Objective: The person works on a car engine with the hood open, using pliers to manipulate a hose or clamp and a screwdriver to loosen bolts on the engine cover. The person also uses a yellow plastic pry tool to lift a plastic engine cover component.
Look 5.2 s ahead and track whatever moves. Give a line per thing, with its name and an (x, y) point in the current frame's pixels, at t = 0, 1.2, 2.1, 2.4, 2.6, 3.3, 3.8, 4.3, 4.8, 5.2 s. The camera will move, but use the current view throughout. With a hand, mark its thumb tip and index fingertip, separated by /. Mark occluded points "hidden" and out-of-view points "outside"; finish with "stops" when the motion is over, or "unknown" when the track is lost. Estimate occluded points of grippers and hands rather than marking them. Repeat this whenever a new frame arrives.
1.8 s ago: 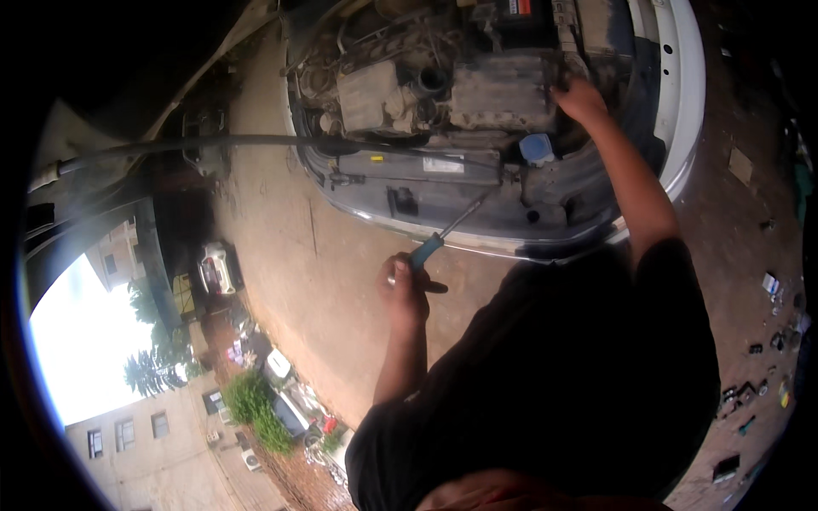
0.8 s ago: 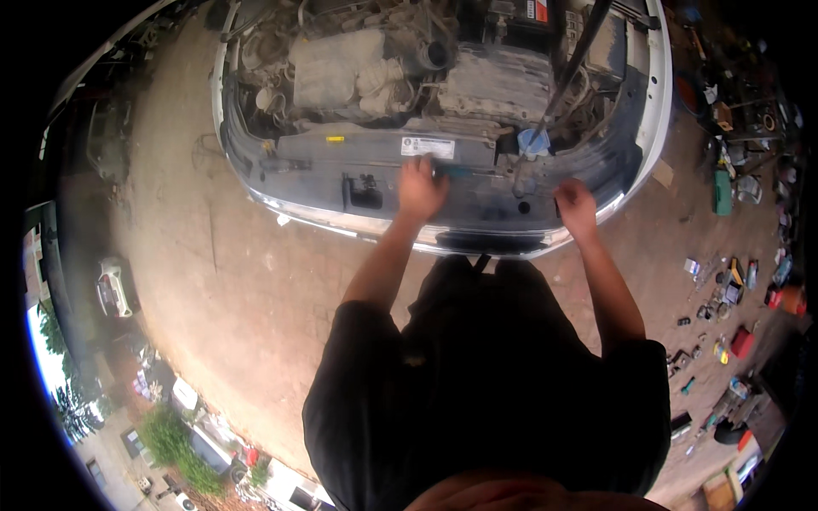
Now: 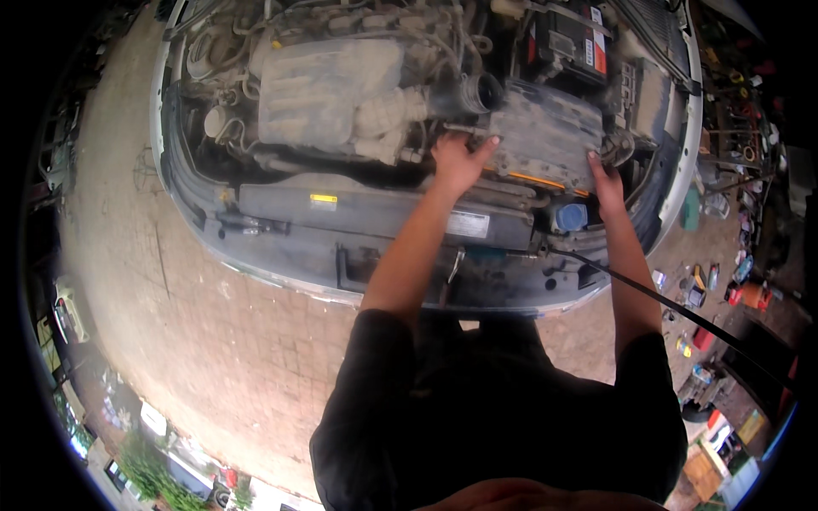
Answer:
gray plastic air filter box cover: (543, 138) (547, 124) (555, 119) (553, 121) stops
orange-rimmed air filter: (543, 181) (543, 181) (541, 168) (536, 170) (532, 169) stops
left hand: (496, 145)/(474, 139) (484, 138)/(483, 141) (506, 158)/(494, 134) (506, 159)/(491, 137) (507, 159)/(490, 137) (508, 161)/(493, 136) (509, 161)/(493, 137) (510, 161)/(492, 138) (513, 158)/(489, 141) (518, 161)/(490, 142)
right hand: (592, 155)/(593, 156) (599, 110)/(597, 121) (584, 191)/(590, 186) (566, 190)/(567, 183) (561, 189)/(562, 184) (563, 188)/(561, 184) (565, 184)/(568, 180) (544, 169)/(553, 172) (535, 163)/(551, 172) (546, 164)/(555, 156)

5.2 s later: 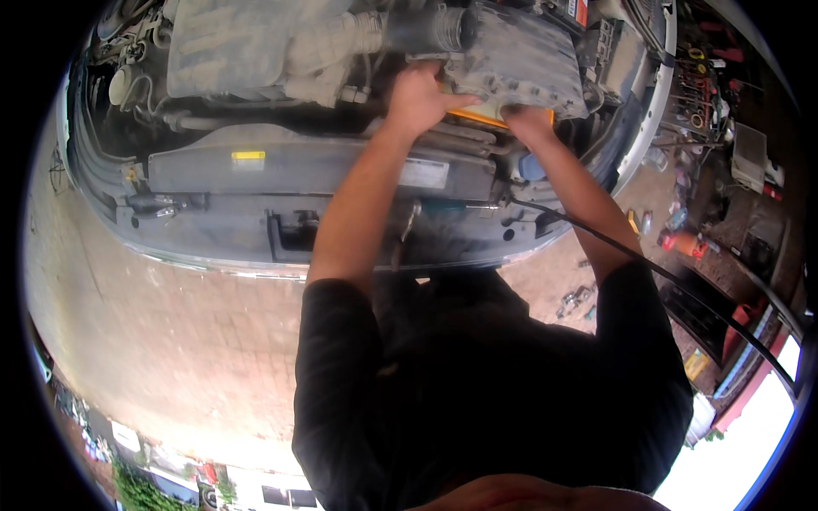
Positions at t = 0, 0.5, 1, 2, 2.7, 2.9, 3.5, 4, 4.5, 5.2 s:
orange-rimmed air filter: (492, 115) (494, 117) (496, 118) (496, 118) (499, 115) (504, 115) (516, 119) (516, 118) (502, 111) (520, 121)
left hand: (477, 103)/(443, 81) (481, 102)/(448, 75) (479, 102)/(449, 71) (480, 101)/(446, 77) (479, 101)/(447, 77) (481, 101)/(449, 75) (478, 100)/(447, 75) (475, 98)/(445, 72) (447, 93)/(414, 87) (474, 114)/(448, 117)
right hand: (499, 106)/(507, 98) (497, 110)/(506, 102) (496, 110)/(508, 104) (510, 133)/(516, 119) (518, 129)/(519, 118) (527, 127)/(526, 114) (561, 132)/(566, 139) (572, 126)/(568, 132) (550, 123)/(545, 128) (558, 119)/(551, 119)

